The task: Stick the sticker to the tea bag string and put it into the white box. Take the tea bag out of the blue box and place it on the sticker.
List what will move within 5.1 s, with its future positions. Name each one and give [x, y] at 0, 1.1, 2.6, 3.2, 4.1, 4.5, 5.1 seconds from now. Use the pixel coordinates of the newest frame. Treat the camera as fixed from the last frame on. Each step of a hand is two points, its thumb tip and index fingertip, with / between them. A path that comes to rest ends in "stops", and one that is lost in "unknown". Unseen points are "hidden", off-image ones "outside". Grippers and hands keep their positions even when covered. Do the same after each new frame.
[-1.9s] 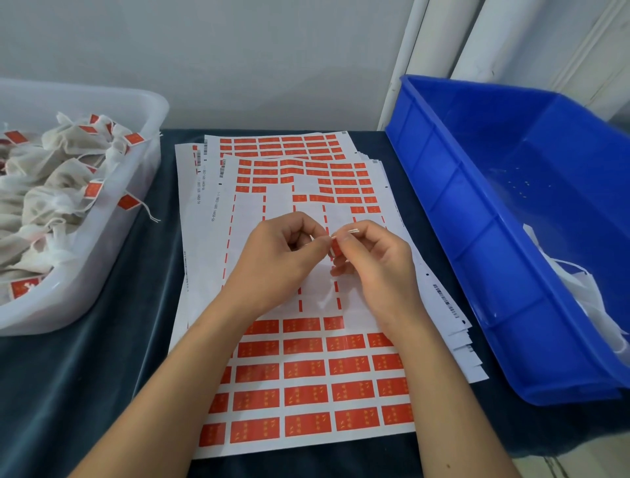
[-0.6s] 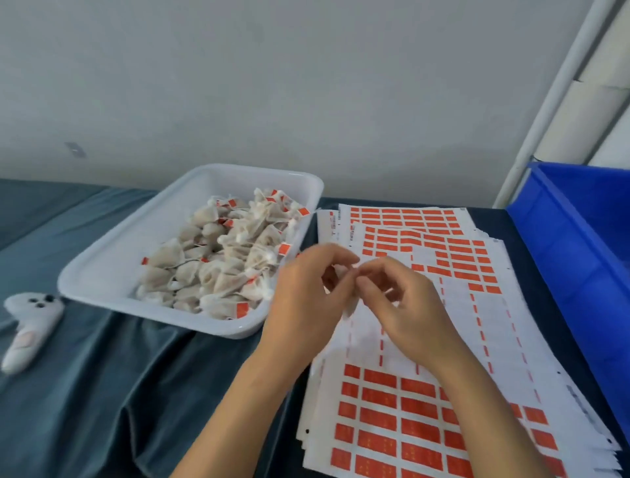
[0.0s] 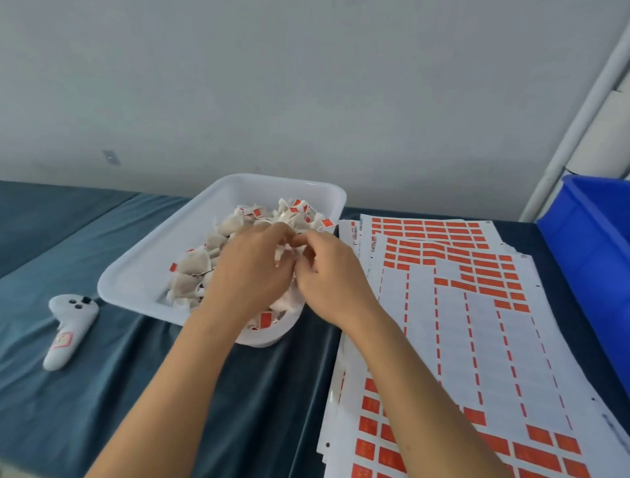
white tea bag with string: hidden hidden outside [515, 329] [443, 318] [453, 345] [468, 355]
left hand: [285, 254]/[294, 242] [446, 339]/[458, 339] [445, 340]/[458, 337] [474, 323]/[477, 305] [452, 309]/[441, 316] [466, 320]/[468, 332] [489, 344]/[467, 361]
right hand: [297, 250]/[287, 237] [474, 331]/[468, 343] outside [520, 298]/[517, 303] [468, 308]/[464, 301] [462, 311]/[459, 302] [496, 309]/[481, 313]

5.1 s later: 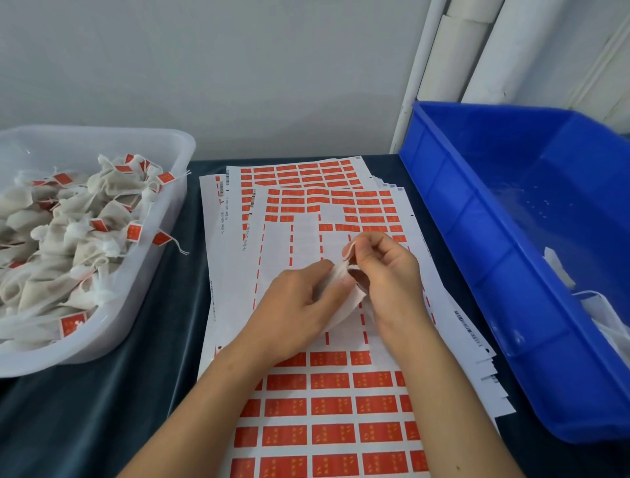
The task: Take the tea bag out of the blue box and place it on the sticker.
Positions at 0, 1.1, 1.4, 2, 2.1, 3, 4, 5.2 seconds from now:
white tea bag with string: [340, 293] [323, 298] [332, 296] [330, 295] [331, 289] [316, 260] [324, 284] [314, 272]
left hand: [354, 277]/[339, 299] [337, 264]/[337, 300] [338, 268]/[337, 297] [326, 263]/[338, 278] [328, 258]/[339, 277] [310, 242]/[333, 238] [338, 276]/[338, 284] [327, 262]/[335, 274]
right hand: [361, 240]/[347, 246] [336, 255]/[323, 254] [345, 252]/[343, 254] [347, 242]/[346, 248] [352, 238]/[351, 246] [335, 254]/[336, 256] [336, 258]/[333, 263] [333, 257]/[330, 256]

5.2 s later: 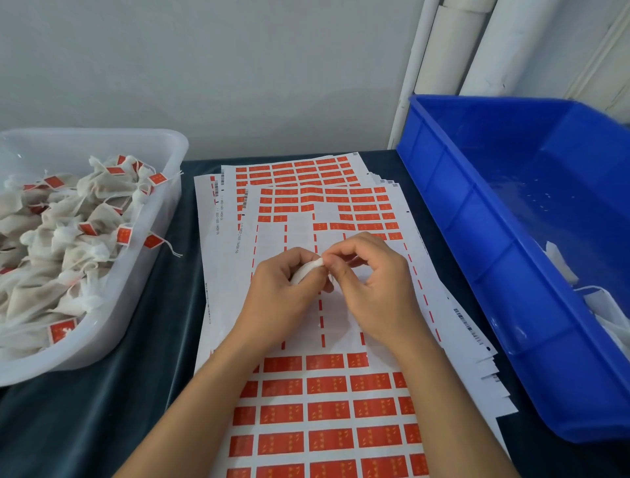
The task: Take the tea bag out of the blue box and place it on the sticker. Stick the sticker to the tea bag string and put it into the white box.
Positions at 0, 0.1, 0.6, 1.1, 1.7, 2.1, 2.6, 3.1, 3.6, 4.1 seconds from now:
white tea bag with string: [310, 272] [311, 272] [308, 260] [307, 263] [301, 271] [310, 280] [308, 287] [316, 276] [306, 278] [304, 281]
left hand: [323, 261]/[331, 274] [326, 261]/[335, 278] [314, 252]/[329, 271] [315, 254]/[330, 268] [318, 257]/[325, 273] [318, 255]/[326, 277] [318, 256]/[328, 276] [319, 259]/[328, 273] [335, 264]/[339, 274] [336, 263]/[349, 271]
right hand: [329, 257]/[326, 255] [331, 255]/[329, 255] [326, 263]/[324, 255] [323, 267]/[326, 256] [324, 263]/[329, 264] [348, 248]/[352, 250] [355, 243]/[352, 244] [344, 244]/[344, 232] [366, 235]/[358, 241] [369, 230]/[361, 239]

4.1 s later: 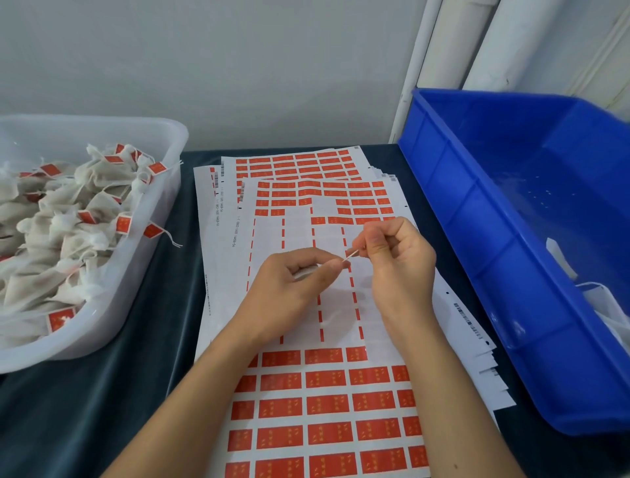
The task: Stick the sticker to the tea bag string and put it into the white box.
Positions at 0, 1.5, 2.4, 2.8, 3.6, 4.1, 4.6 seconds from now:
white tea bag with string: [305, 273] [301, 289] [307, 291] stops
left hand: [337, 256]/[350, 264] [306, 238]/[318, 256] stops
right hand: [372, 223]/[363, 232] [356, 221]/[379, 223] [365, 218]/[372, 224] [370, 218]/[372, 229] [367, 218]/[373, 224] stops

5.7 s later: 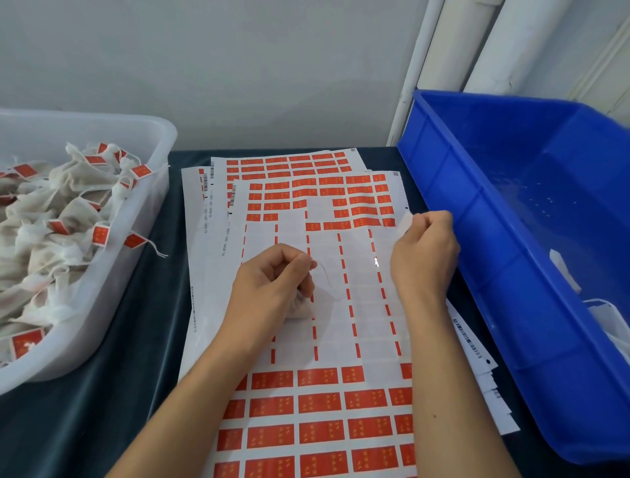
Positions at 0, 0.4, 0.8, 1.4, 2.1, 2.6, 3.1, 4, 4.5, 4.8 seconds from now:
red sticker: [405, 222] [376, 212] [359, 206] [328, 240] [314, 248] [312, 253] [306, 247] [297, 248] stops
left hand: [304, 252]/[316, 271] [304, 250]/[313, 265] [300, 246]/[309, 261] [301, 251]/[313, 262] [298, 247]/[313, 262] [296, 248]/[312, 262] [296, 245]/[308, 259] [290, 245]/[298, 262] stops
right hand: [427, 213]/[422, 220] [396, 204]/[387, 205] [361, 211]/[351, 205] [321, 229]/[312, 227] [311, 239]/[303, 239] [307, 241]/[301, 237] [304, 236]/[303, 215] [311, 245]/[304, 255] [312, 243]/[305, 252] [310, 241]/[302, 241]

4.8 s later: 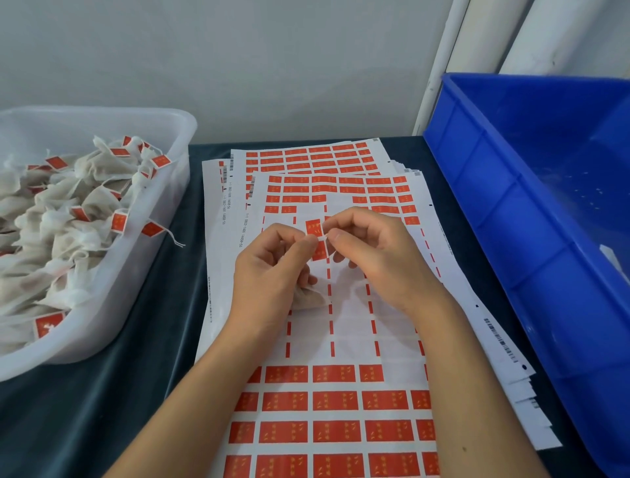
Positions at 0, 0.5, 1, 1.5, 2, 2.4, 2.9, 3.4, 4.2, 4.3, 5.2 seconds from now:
white tea bag with string: [308, 297] [304, 295] [280, 262] [275, 260] [275, 260] [277, 264] [278, 268] [277, 306] stops
red sticker: [316, 239] [329, 237] [325, 243] [317, 240] [316, 242] [317, 245] [322, 254] [324, 256] stops
left hand: [309, 235]/[316, 249] [303, 239]/[313, 238] [321, 248]/[321, 237] [321, 246]/[313, 233] [319, 245]/[319, 229] [315, 234]/[319, 236] [316, 237]/[323, 246] [313, 240]/[324, 247] [315, 240]/[325, 249] [315, 240]/[325, 248] [315, 242]/[323, 253]

